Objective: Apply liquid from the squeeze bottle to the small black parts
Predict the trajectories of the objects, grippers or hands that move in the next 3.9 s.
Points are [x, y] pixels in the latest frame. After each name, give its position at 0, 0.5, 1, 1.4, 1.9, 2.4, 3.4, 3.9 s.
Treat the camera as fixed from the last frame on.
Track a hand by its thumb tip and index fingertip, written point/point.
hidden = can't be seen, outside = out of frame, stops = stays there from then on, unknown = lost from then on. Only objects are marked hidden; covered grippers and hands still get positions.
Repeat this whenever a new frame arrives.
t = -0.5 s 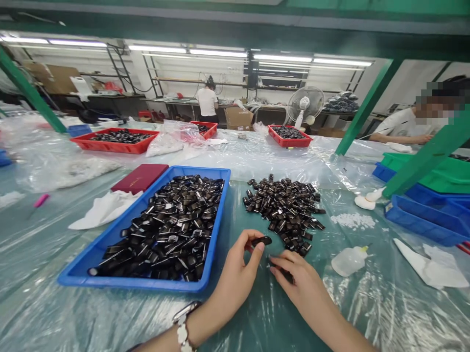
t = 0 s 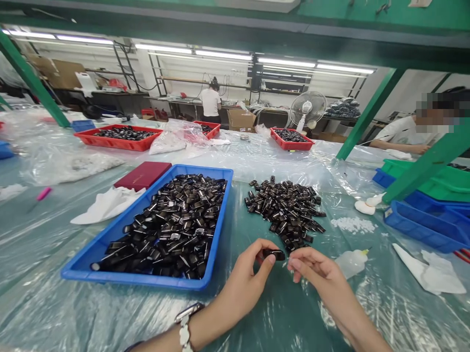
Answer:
translucent squeeze bottle with yellow nozzle: [351, 263] [351, 263] [351, 263] [340, 266] [340, 267] [343, 268] [306, 264] [348, 293]
small black plastic part: [275, 254] [284, 264] hidden hidden hidden hidden hidden hidden
small black plastic part: hidden hidden hidden [290, 250] [279, 272] [285, 282] [286, 288] [277, 269]
left hand: [275, 253]/[279, 253] [285, 260]/[292, 268] [225, 221]/[234, 190] [297, 266]/[299, 249] [278, 266]/[283, 257] [291, 278]/[288, 274] [293, 285]/[299, 304] [280, 267]/[284, 285]
right hand: [290, 256]/[287, 260] [295, 259]/[288, 258] [381, 281]/[409, 269] [338, 273]/[339, 259] [341, 273]/[334, 261] [339, 273]/[339, 264] [309, 274]/[305, 247] [351, 284]/[337, 274]

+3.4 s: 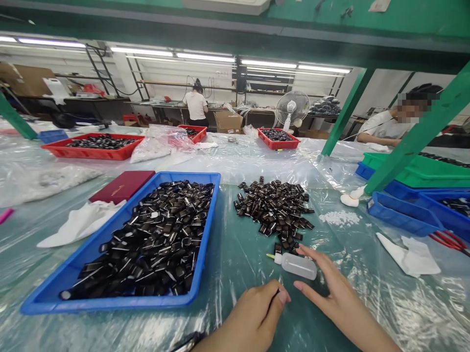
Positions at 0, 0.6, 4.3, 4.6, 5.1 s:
translucent squeeze bottle with yellow nozzle: [297, 265] [337, 289] hidden hidden hidden
small black plastic part: [278, 292] [268, 274] [288, 292] stops
left hand: [284, 289]/[291, 308] [270, 272]/[276, 290] [279, 294]/[297, 285] [280, 294]/[297, 285] [283, 296]/[296, 285]
right hand: [300, 274]/[296, 247] [340, 281]/[327, 271] unknown

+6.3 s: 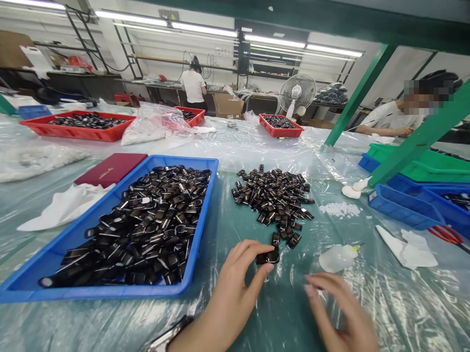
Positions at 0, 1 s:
small black plastic part: [267, 257] [284, 278]
left hand: [269, 262]/[277, 254] [278, 279]/[294, 273]
right hand: [314, 287]/[309, 281] [299, 277]/[294, 275]

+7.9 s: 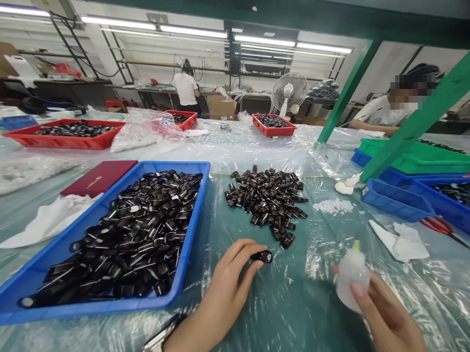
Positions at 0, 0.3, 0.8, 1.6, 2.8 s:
translucent squeeze bottle with yellow nozzle: [352, 279] [336, 254] stops
small black plastic part: [262, 256] [266, 259] [272, 270] [282, 283] hidden
tiny white plastic insert: hidden hidden [286, 276] [291, 284] hidden
left hand: [258, 258]/[270, 250] [262, 265]/[273, 258] [267, 272]/[279, 264] [276, 287]/[284, 276] [188, 233]/[185, 200]
right hand: [347, 271]/[345, 257] [336, 271]/[359, 259] [297, 284]/[285, 280] [293, 281]/[288, 285] [381, 276]/[378, 271]

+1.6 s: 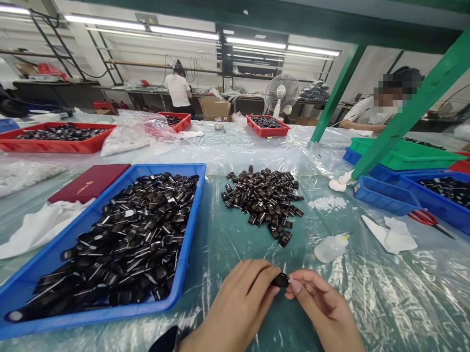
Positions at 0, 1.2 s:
left hand: [275, 284]/[282, 273] [186, 234]/[183, 202]
right hand: [292, 277]/[287, 282] [374, 267]/[370, 263]

